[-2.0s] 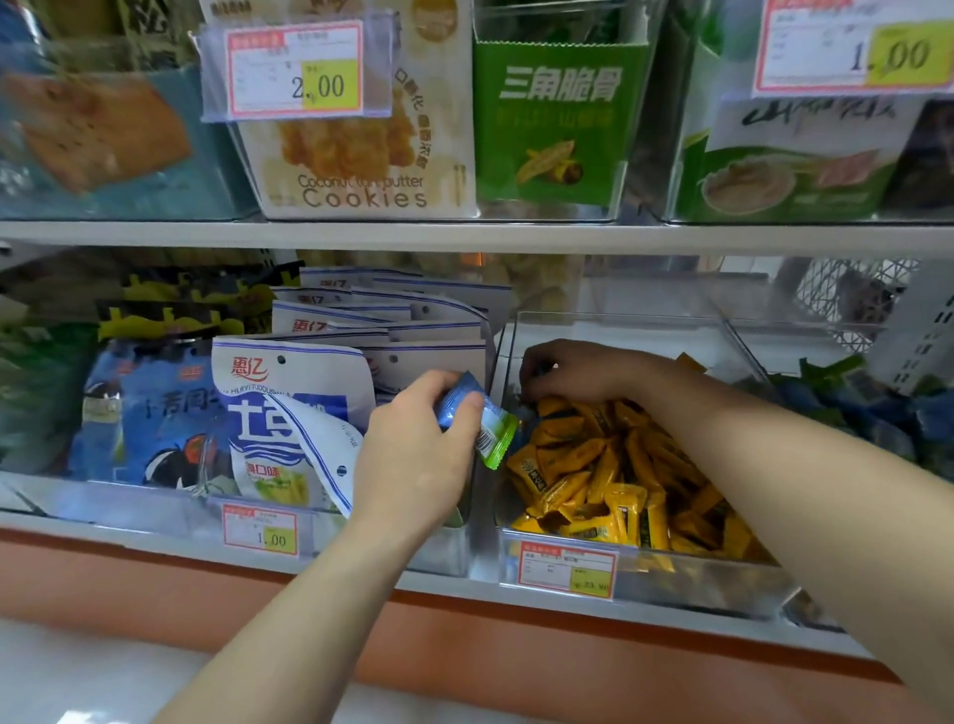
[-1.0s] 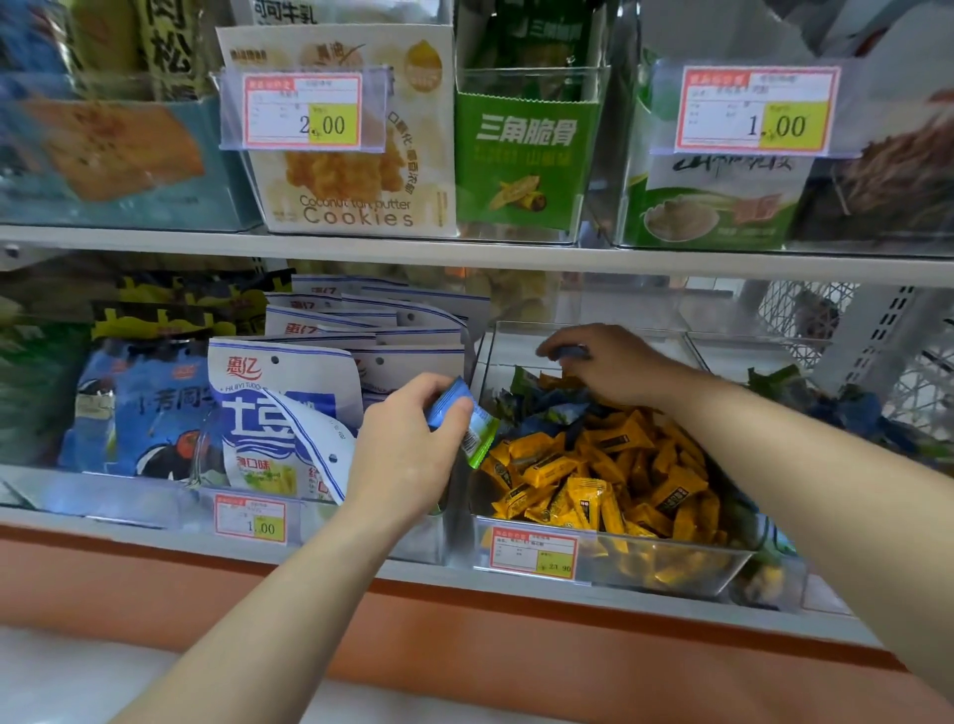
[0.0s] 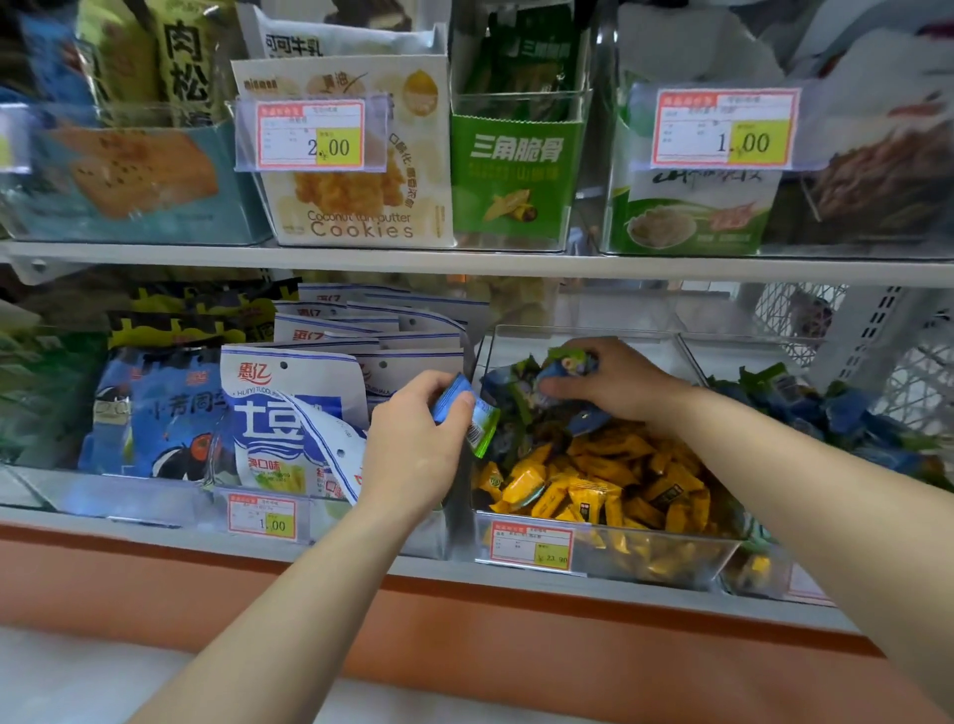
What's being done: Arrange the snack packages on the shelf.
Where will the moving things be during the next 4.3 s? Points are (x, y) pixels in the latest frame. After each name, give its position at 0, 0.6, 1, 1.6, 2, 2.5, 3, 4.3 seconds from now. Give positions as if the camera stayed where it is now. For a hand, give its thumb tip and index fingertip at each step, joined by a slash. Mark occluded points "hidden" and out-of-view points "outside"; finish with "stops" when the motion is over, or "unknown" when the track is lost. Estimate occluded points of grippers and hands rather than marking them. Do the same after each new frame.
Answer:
small blue-green snack packet: (467, 413) (610, 421) (616, 408) hidden hidden hidden hidden hidden
handful of blue-green snack packets: (555, 376) (611, 358) (733, 353) (843, 417) (813, 419) hidden hidden hidden
handful of blue-green snack packets: hidden hidden hidden (573, 399) (573, 399) (537, 401) (505, 407) (612, 399)
left hand: (464, 389)/(461, 380) (669, 434)/(608, 400) (645, 413)/(620, 396) (809, 388)/(782, 361) (769, 403)/(756, 370) (493, 452)/(469, 406) (489, 450)/(471, 393) (656, 457)/(574, 357)
right hand: (536, 383)/(543, 372) (590, 349)/(601, 351) (706, 350)/(708, 339) (818, 455)/(814, 393) (844, 412)/(837, 356) (549, 415)/(548, 401) (490, 449)/(499, 380) (585, 375)/(595, 376)

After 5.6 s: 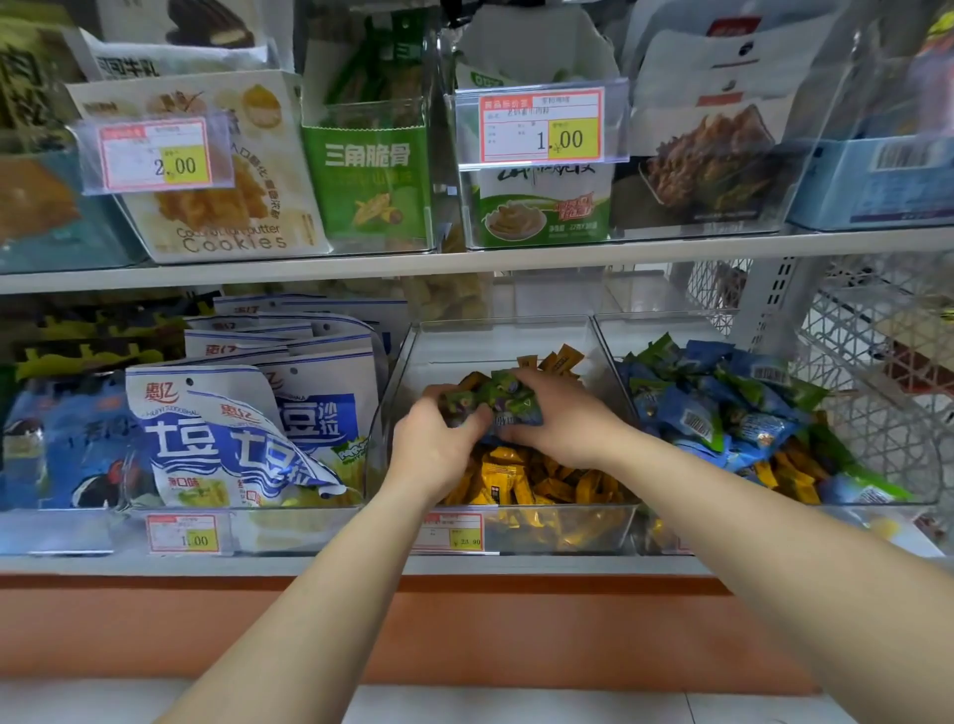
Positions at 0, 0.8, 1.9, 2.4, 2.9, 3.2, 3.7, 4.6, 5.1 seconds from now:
handful of blue-green snack packets: (492, 400) (518, 389) (707, 361) hidden hidden hidden hidden hidden hidden
small blue-green snack packet: hidden hidden hidden hidden hidden hidden (400, 406) (364, 380) (395, 378)
few blue-green snack packets: hidden hidden hidden hidden hidden hidden (478, 389) (476, 353) (412, 367)
left hand: (487, 406)/(463, 390) (514, 439)/(506, 390) (739, 371)/(698, 335) (523, 418)/(506, 388) (502, 454)/(477, 419) (454, 392)/(456, 364) (408, 403)/(403, 380) (375, 372)/(370, 340) (423, 350)/(412, 335)
right hand: (493, 433)/(497, 383) (514, 405)/(529, 361) (736, 342)/(726, 335) (636, 374)/(635, 351) (504, 394)/(501, 384) (478, 349)/(468, 352) (479, 404)/(487, 399) (458, 354)/(467, 339) (396, 341)/(397, 349)

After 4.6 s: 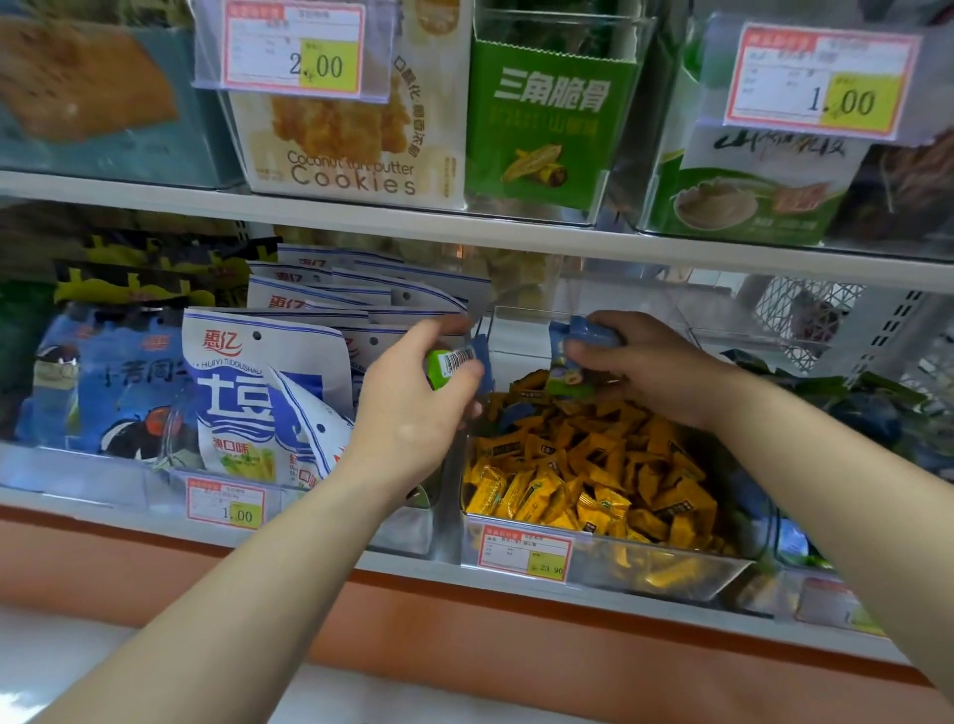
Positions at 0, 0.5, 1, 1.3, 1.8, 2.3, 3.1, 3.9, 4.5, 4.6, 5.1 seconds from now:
small blue-green snack packet: (459, 366) (499, 370) (444, 369) (440, 373) (556, 393) (862, 416) hidden hidden hidden hidden hidden
few blue-green snack packets: (578, 352) (522, 360) (453, 354) (451, 357) (587, 411) (881, 429) hidden hidden hidden hidden hidden
small blue-green snack packet: (516, 413) (510, 413) (506, 413) (508, 396) (670, 438) (942, 415) hidden hidden hidden hidden hidden
handful of yellow wrapped candies: hidden hidden hidden hidden hidden hidden outside (905, 534) (903, 538) (912, 542) (915, 532)
left hand: (474, 358)/(471, 320) (552, 345)/(533, 323) (458, 350)/(451, 323) (456, 355)/(449, 327) (590, 399)/(550, 312) (888, 437)/(870, 383) (947, 542)/(953, 546) (900, 550)/(904, 497) (900, 535)/(915, 525) stops
right hand: (562, 352)/(564, 335) (506, 327)/(495, 335) (512, 416)/(496, 404) (504, 397)/(504, 385) (683, 426)/(677, 396) (942, 403)/outside outside (880, 569)/(875, 482) (909, 551)/(891, 505) (924, 540)/(917, 516) (899, 552)/(899, 496)

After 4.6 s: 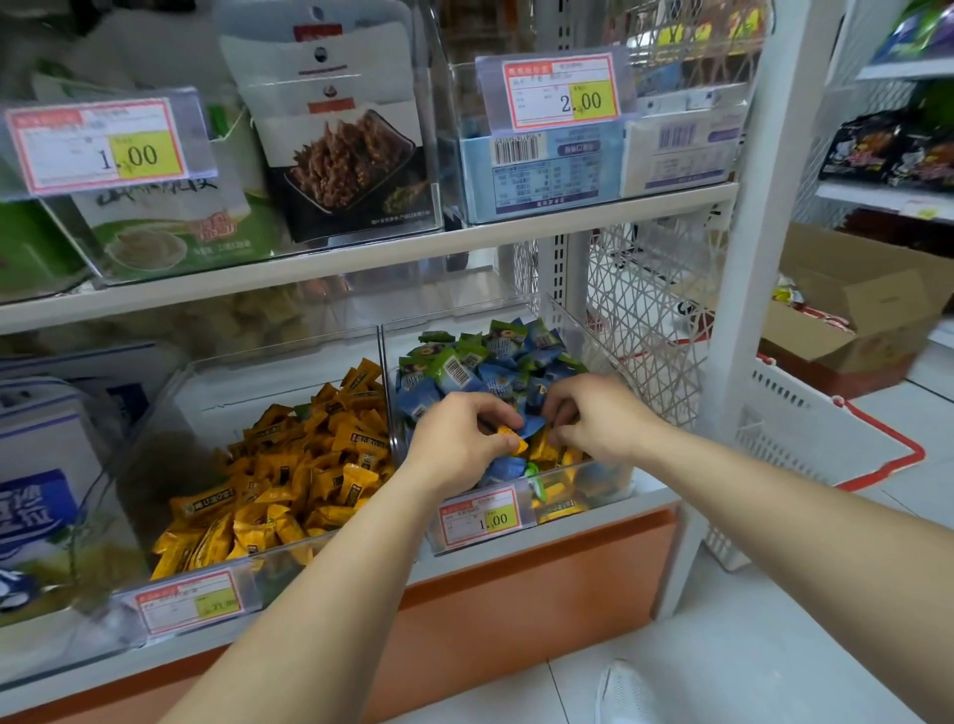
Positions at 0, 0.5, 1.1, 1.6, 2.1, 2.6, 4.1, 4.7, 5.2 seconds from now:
handful of yellow wrapped candies: (537, 442) (536, 433) (560, 380) (557, 374) (516, 370) (340, 371) hidden hidden hidden
left hand: (521, 439)/(521, 427) (521, 438)/(522, 427) (525, 367)/(525, 371) (589, 384)/(555, 355) (526, 350)/(515, 346) (350, 347)/(340, 339) (513, 503)/(508, 457) (499, 506)/(501, 460) (498, 502)/(500, 460)
right hand: (557, 434)/(545, 419) (536, 452)/(537, 408) (552, 363)/(573, 336) (544, 353)/(564, 338) (528, 342)/(545, 336) (363, 367)/(358, 359) (538, 485)/(540, 472) (513, 499)/(500, 448) (504, 459)/(500, 438)

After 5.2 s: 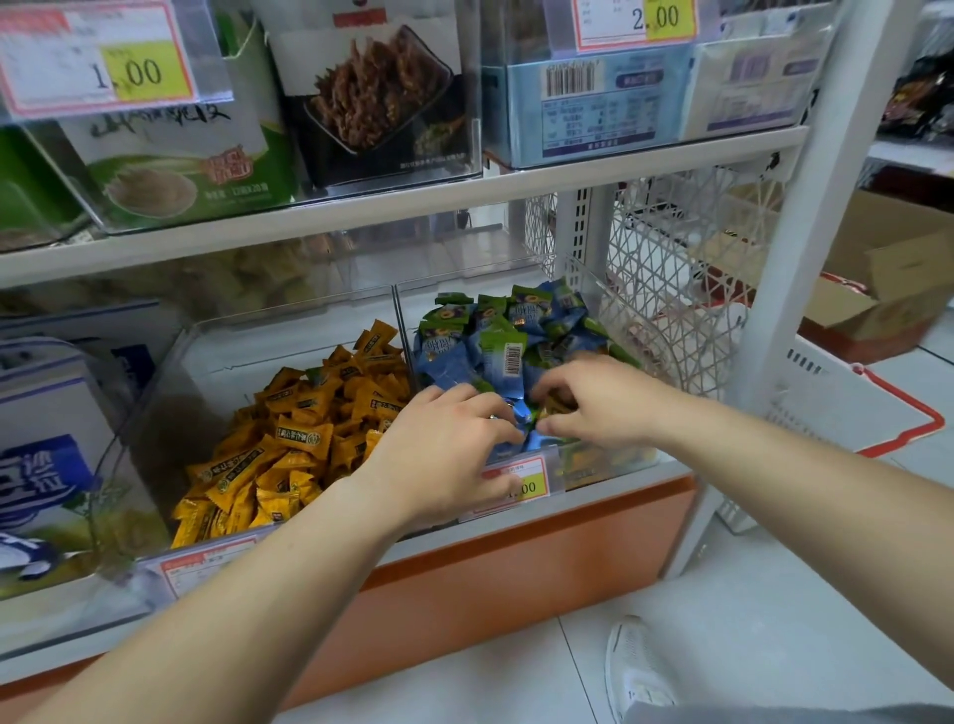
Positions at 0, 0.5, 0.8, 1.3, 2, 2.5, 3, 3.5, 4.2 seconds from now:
yellow wrapped candy: hidden (549, 415) (560, 382) (481, 389) (477, 409) (476, 418) (478, 400) (453, 361) (265, 394)
few yellow wrapped candies: hidden hidden hidden hidden hidden hidden (558, 422) (562, 357) (310, 382)
left hand: (529, 471)/(529, 428) (528, 469)/(529, 429) (543, 413)/(524, 359) (498, 391)/(490, 372) (495, 411)/(490, 388) (491, 421)/(488, 400) (495, 405)/(492, 386) (459, 365)/(456, 346) (269, 396)/(252, 357)
right hand: (531, 426)/(525, 405) (540, 437)/(544, 414) (555, 349)/(561, 341) (569, 477)/(579, 459) (565, 511)/(538, 425) (511, 454)/(529, 474) (534, 428)/(539, 449) (519, 313)/(533, 339) (244, 317)/(286, 330)

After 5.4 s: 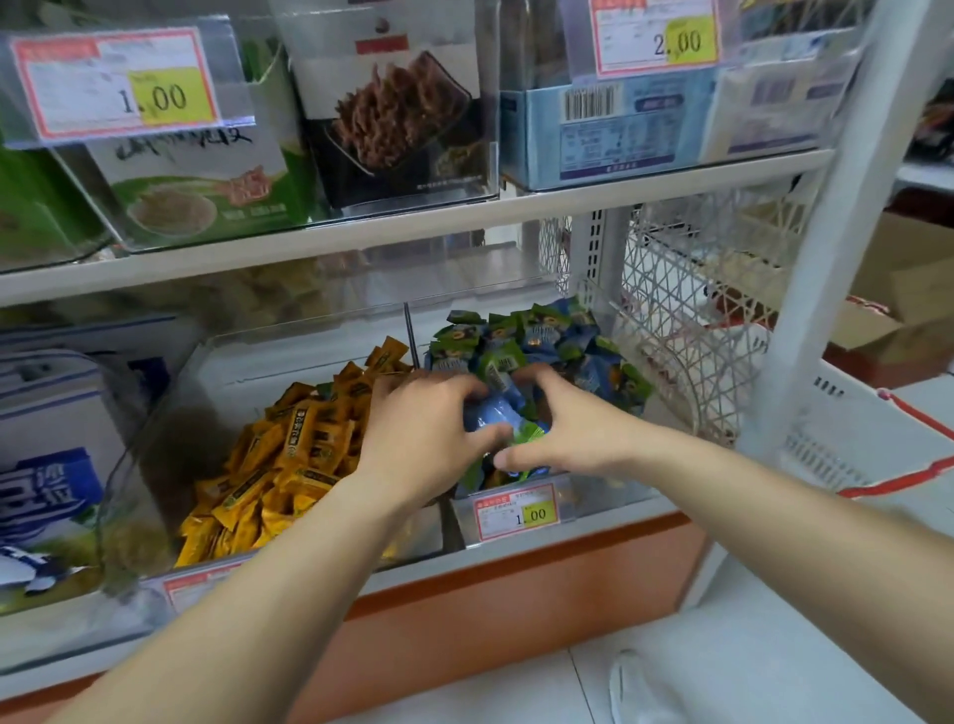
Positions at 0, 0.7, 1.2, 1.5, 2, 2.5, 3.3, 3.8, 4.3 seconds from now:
handful of blue-green snack packets: (504, 422) (540, 374) (587, 392) (608, 396) (608, 396) (608, 396) hidden hidden hidden
few yellow wrapped candies: hidden hidden hidden hidden hidden (557, 469) (461, 373) (319, 403) hidden
left hand: (513, 422)/(489, 386) (474, 441)/(468, 414) (530, 479)/(498, 461) (527, 516)/(518, 467) (514, 502)/(522, 466) (494, 470)/(494, 468) (439, 335)/(453, 347) (328, 393)/(302, 345) (460, 473)/(430, 381)
right hand: (491, 460)/(507, 372) (517, 397)/(533, 328) (564, 403)/(563, 343) (566, 500)/(535, 481) (567, 539)/(558, 498) (551, 496)/(533, 479) (465, 360)/(465, 343) (496, 406)/(481, 412) (495, 445)/(494, 407)

